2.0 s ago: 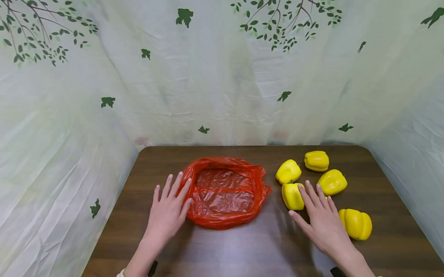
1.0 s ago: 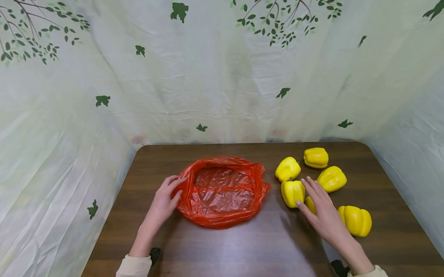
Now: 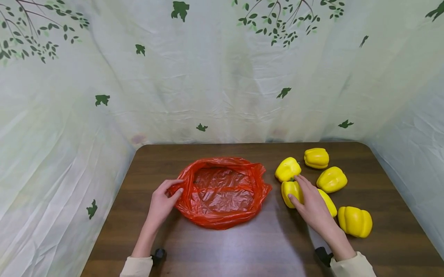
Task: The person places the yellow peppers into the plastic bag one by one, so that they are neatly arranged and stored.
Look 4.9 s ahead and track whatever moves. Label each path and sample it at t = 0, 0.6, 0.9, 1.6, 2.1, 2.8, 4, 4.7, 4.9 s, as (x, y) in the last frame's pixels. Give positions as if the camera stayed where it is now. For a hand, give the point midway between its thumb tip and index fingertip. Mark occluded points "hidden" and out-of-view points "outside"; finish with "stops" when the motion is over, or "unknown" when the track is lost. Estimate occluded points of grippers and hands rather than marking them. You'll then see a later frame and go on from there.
yellow bell pepper: (291, 194) (290, 194) (289, 193) (285, 194) (284, 195) (283, 196) (280, 188) (263, 186) (258, 187)
right hand: (282, 187) (281, 187) (280, 186) (272, 187) (273, 184) (274, 189) (273, 182) (257, 181) (252, 182)

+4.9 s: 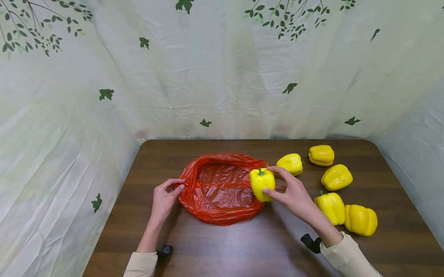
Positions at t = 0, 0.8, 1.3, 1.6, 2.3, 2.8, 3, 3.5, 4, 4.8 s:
yellow bell pepper: (262, 185) (247, 183) (237, 180) (231, 178) (222, 174) (218, 174) (217, 174) (215, 174) (212, 173) (212, 174)
right hand: (256, 179) (239, 177) (227, 172) (222, 170) (212, 166) (209, 165) stops

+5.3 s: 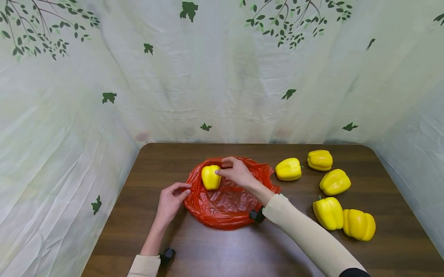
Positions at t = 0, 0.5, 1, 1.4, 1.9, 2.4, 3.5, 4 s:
right hand: (210, 166) (221, 168) (239, 164) (259, 162) (281, 160) (286, 161) stops

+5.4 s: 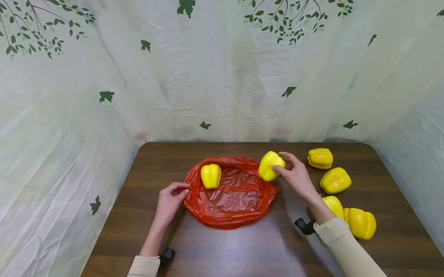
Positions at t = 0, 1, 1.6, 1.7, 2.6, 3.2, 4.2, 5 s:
yellow bell pepper: (271, 166) (249, 173) (241, 175) (239, 176) (231, 175) stops
right hand: (266, 159) (242, 165) (232, 166) (230, 167) (222, 167) (221, 166) (220, 164) (224, 165)

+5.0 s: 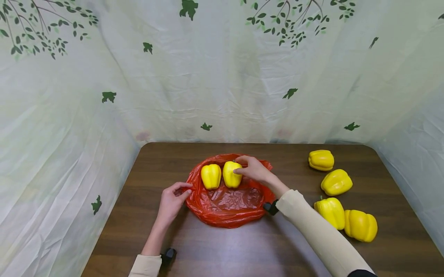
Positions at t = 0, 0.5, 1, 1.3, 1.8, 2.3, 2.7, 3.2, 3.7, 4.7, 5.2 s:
yellow bell pepper: (336, 182) (336, 182) (336, 182) (336, 182) (336, 182) (336, 182) (337, 182) (338, 182) (337, 182) (336, 180) (329, 175)
right hand: (225, 166) (233, 167) (248, 169) (261, 169) (288, 171) (317, 170) (331, 173) (335, 175) (334, 177) (332, 175) (326, 169)

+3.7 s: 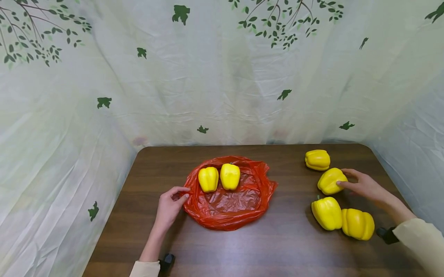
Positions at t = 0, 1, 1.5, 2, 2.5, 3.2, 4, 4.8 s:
yellow bell pepper: (332, 181) (331, 179) (324, 174) (311, 170) (298, 168) (276, 165) (260, 165) (250, 170)
right hand: (330, 176) (328, 174) (322, 168) (308, 165) (294, 162) (273, 160) (256, 161) (243, 165)

